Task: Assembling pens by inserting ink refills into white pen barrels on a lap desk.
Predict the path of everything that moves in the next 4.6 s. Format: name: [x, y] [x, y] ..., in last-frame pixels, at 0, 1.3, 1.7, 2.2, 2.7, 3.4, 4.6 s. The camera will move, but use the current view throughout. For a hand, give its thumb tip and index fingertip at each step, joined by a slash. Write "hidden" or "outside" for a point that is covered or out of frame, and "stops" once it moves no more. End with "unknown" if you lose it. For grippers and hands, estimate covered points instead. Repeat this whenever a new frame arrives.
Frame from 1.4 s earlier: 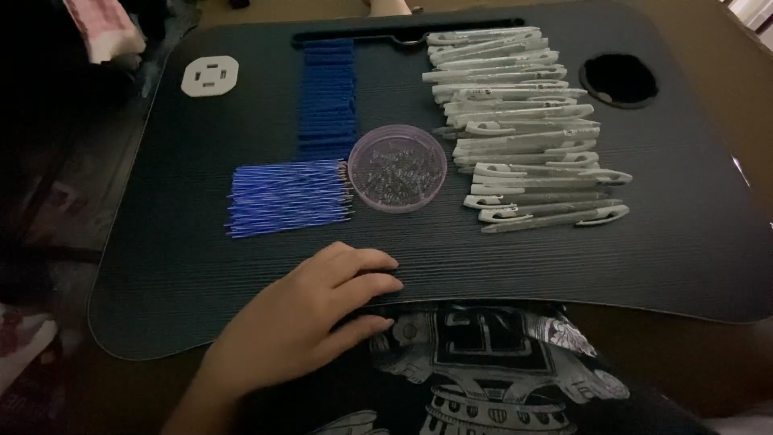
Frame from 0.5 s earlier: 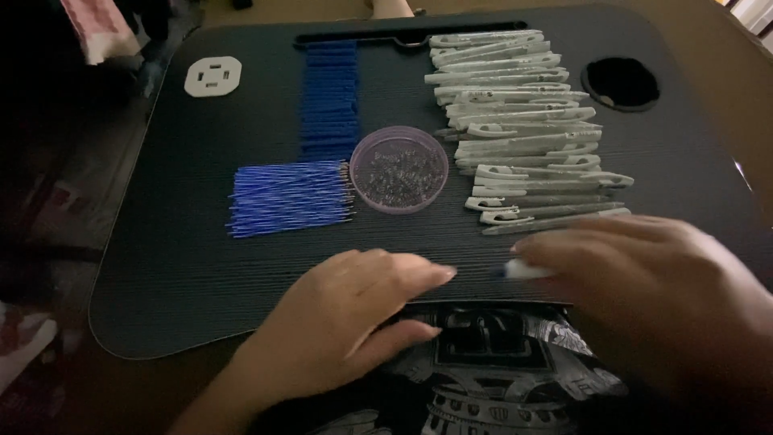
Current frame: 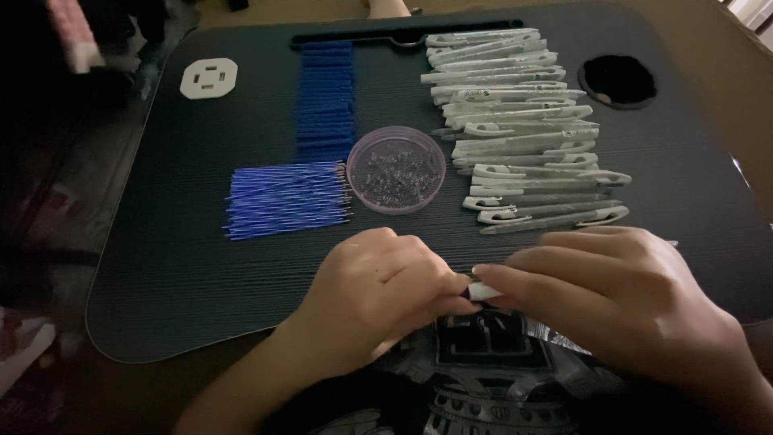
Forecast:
white pen barrel: [562, 275] [625, 246] [643, 236] [640, 226] [634, 220] [630, 217] [518, 109]
blue plastic pen tube: [469, 292] [456, 258] [320, 209] [315, 111] [326, 148] [322, 147] hidden
thin blue ink refill: hidden [547, 247] [562, 239] [559, 229] [554, 223] [550, 221] [293, 167]
left hand: [466, 307]/[454, 293] [417, 276]/[414, 266] [279, 218]/[268, 203] [275, 116]/[262, 113] [297, 150]/[292, 144] [291, 140]/[284, 130] [231, 172]/[228, 162]
right hand: [509, 317]/[494, 280] [583, 328]/[575, 246] [580, 327]/[588, 237] [582, 329]/[585, 224] [590, 332]/[580, 215] [584, 332]/[570, 216] [486, 127]/[433, 125]

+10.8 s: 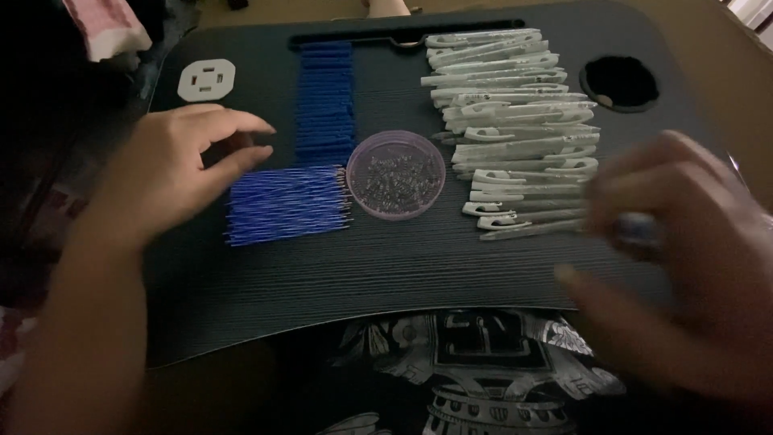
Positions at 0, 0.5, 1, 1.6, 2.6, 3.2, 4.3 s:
white pen barrel: [640, 230] [488, 235] [520, 118] [514, 125] [486, 129] [498, 132] [571, 110]
blue plastic pen tube: hidden [407, 239] [293, 123] [321, 149] hidden hidden hidden
thin blue ink refill: hidden hidden [417, 141] [415, 149] [384, 162] [307, 170] [299, 170]
left hand: [261, 157]/[267, 130] [383, 246]/[384, 232] [267, 133]/[261, 123] [291, 153]/[289, 149] [343, 185]/[354, 167] [272, 180]/[280, 172] [250, 181]/[260, 176]
right hand: [574, 274]/[557, 218] [461, 262]/[446, 223] [498, 133]/[466, 117] [494, 137]/[456, 125] [449, 141]/[418, 135] [469, 148]/[426, 140] outside/[520, 23]

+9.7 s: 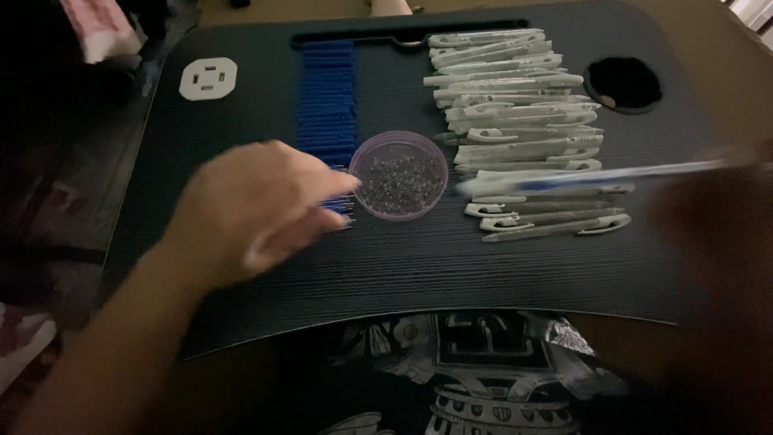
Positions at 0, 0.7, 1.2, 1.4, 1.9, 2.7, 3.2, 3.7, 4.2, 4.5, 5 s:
white pen barrel: [592, 178] [459, 207] [468, 226] [420, 230] [569, 119] [552, 129] [546, 138] [487, 195] [478, 198] [502, 187] [548, 139]
blue plastic pen tube: [513, 186] [399, 210] [395, 228] [372, 215] [219, 66] [323, 151] [329, 152] hidden hidden hidden hidden
thin blue ink refill: [610, 176] [471, 207] [479, 226] [431, 234] [575, 123] [561, 132] [555, 141] [484, 196] [378, 191] [301, 164] [294, 174]
left hand: [337, 216]/[349, 180] [354, 233]/[353, 206] [354, 240]/[335, 242] [324, 216]/[325, 205] [176, 97]/[162, 76] [295, 155]/[295, 146] [296, 157]/[298, 146] [330, 179]/[342, 162] [301, 205]/[306, 196] [242, 187]/[247, 167] [223, 193]/[229, 181]
right hand: [706, 172]/[727, 170] [547, 203]/[529, 197] [544, 233]/[511, 215] [478, 270]/[474, 252] [667, 143]/[632, 130] [643, 148]/[608, 134] [639, 148]/[604, 140] [557, 201]/[537, 205] [541, 221]/[525, 199] [532, 206]/[524, 187] [636, 149]/[627, 136]

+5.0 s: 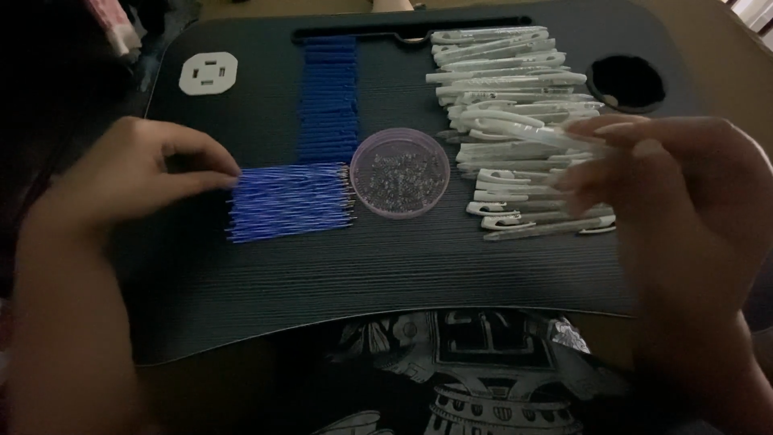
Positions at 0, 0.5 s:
white pen barrel: [550, 137] [632, 141]
right hand: [639, 147]/[630, 134] [687, 161]/[678, 144]

